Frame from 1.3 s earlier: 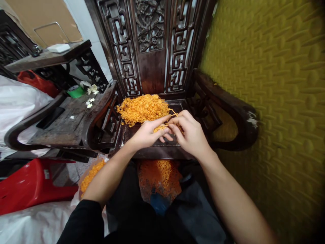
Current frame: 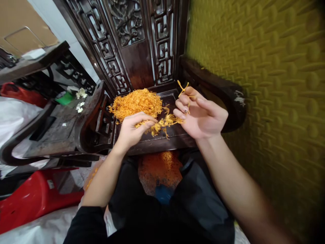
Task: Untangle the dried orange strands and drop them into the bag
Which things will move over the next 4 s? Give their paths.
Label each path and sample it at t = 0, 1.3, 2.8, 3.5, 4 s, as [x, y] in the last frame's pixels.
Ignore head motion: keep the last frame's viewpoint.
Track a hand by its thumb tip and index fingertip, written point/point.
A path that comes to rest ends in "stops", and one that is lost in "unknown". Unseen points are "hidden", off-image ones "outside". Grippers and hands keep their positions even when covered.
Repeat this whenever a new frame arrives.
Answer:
orange branched sprig: [170, 121] [172, 119] [156, 108] [159, 107] [176, 109]
left hand: [154, 121]/[154, 124] [149, 116]/[154, 113] [153, 109]/[149, 119] [150, 111]/[148, 121] [149, 111]/[152, 122]
right hand: [197, 98]/[187, 92] [191, 105]/[195, 92] [153, 119]/[157, 110] [153, 117]/[155, 114] [154, 117]/[159, 111]

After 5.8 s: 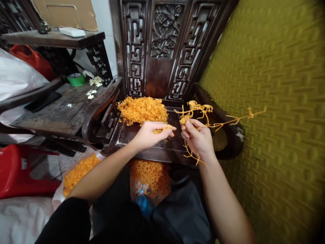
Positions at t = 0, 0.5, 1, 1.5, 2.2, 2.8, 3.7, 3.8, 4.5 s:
orange branched sprig: [197, 119] [193, 121] [186, 121] [185, 122] [222, 118] [199, 127] [174, 129] [174, 129] [196, 131]
handful of small orange florets: [161, 129] [163, 127] [165, 129] [167, 132] [183, 143] [160, 128] hidden hidden [156, 121]
left hand: [172, 130]/[175, 131] [178, 127]/[176, 127] [181, 130]/[178, 123] [180, 133]/[178, 130] [187, 143]/[183, 148] [167, 112]/[173, 120] [169, 116]/[165, 123] [168, 115]/[165, 122] [161, 107]/[164, 112]
right hand: [185, 123]/[184, 124] [189, 124]/[187, 133] [180, 124]/[181, 133] [179, 122]/[180, 126] [207, 114]/[210, 123] [192, 133]/[193, 140] [171, 134]/[171, 138] [170, 132]/[173, 137] [179, 132]/[178, 135]

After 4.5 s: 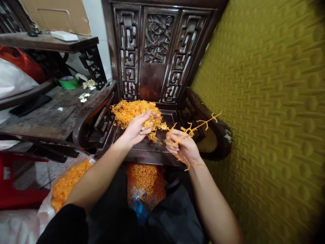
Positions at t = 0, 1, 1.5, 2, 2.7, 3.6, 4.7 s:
orange branched sprig: [187, 134] [174, 153] hidden hidden hidden hidden hidden
handful of small orange florets: [149, 125] [105, 110] [67, 181] hidden hidden hidden hidden
left hand: [154, 111]/[157, 115] [94, 95]/[102, 105] [73, 175]/[73, 172] [97, 169]/[86, 167] [98, 172]/[88, 179] [163, 125]/[167, 103] [144, 122]/[142, 121]
right hand: [171, 135]/[170, 138] [153, 164]/[150, 169] [151, 193]/[153, 187] [138, 193]/[137, 184] [155, 130]/[155, 125] [168, 122]/[162, 117] unknown

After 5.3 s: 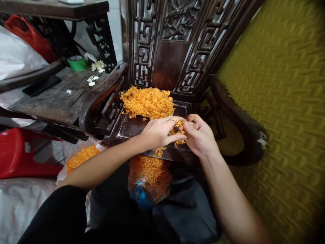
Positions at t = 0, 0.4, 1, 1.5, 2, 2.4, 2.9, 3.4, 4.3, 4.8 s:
orange branched sprig: [173, 137] [171, 140] [186, 139] [183, 132] [190, 130] [175, 124] [173, 128] [179, 130] [174, 149] [166, 137]
left hand: [186, 138]/[183, 122] [177, 132]/[174, 132] [173, 121]/[181, 117] [184, 138]/[175, 131] [173, 135]/[172, 136] [163, 121]/[162, 122] [161, 119]/[159, 111] [176, 128]/[172, 126] [176, 126]/[172, 133] [171, 127]/[160, 136]
right hand: [183, 124]/[188, 120] [176, 131]/[176, 124] [195, 117]/[195, 117] [183, 126]/[188, 114] [208, 118]/[211, 116] [183, 129]/[186, 121] [189, 123]/[195, 112] [185, 122]/[195, 116] [184, 124]/[183, 121] [173, 130]/[169, 129]

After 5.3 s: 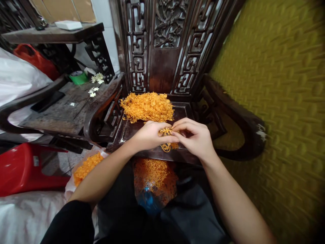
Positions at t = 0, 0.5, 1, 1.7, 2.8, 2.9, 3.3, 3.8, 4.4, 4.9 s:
orange branched sprig: [167, 138] [174, 130] [207, 116] [188, 117] [180, 113] [181, 110] [181, 115] [172, 122] [162, 127] [166, 124]
handful of small orange florets: hidden hidden [156, 125] [149, 119] hidden hidden hidden [154, 129] hidden hidden
left hand: [178, 138]/[175, 131] [170, 131]/[165, 135] [158, 112]/[163, 112] [157, 115]/[156, 113] [172, 136]/[171, 137] [171, 121]/[173, 125] [160, 111]/[165, 114] [161, 132]/[161, 131] [152, 118]/[151, 119] [147, 117]/[145, 118]
right hand: [172, 132]/[173, 133] [179, 128]/[176, 129] [214, 115]/[215, 117] [219, 110]/[195, 114] [184, 123]/[183, 121] [182, 125]/[181, 123] [175, 127]/[173, 130] [181, 119]/[178, 118] [171, 132]/[167, 129] [180, 128]/[182, 124]

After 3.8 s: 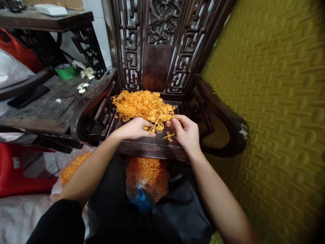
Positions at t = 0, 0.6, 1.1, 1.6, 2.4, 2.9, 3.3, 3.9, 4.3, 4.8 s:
orange branched sprig: [164, 121] [153, 125] [158, 123] [155, 143] [157, 139] [164, 128] [167, 132] [171, 139] [168, 136] [186, 124]
left hand: [153, 130]/[153, 129] [144, 117]/[143, 118] [140, 115]/[137, 117] [153, 119]/[151, 110] [157, 110]/[158, 125] [157, 126]/[154, 130] [152, 122]/[153, 128] [167, 113]/[164, 117] [172, 128]/[164, 131] [179, 134]/[167, 145]
right hand: [172, 118]/[169, 117] [162, 131]/[159, 128] [172, 127]/[173, 123] [158, 125]/[156, 121] [164, 123]/[163, 122] [171, 121]/[165, 120] unknown

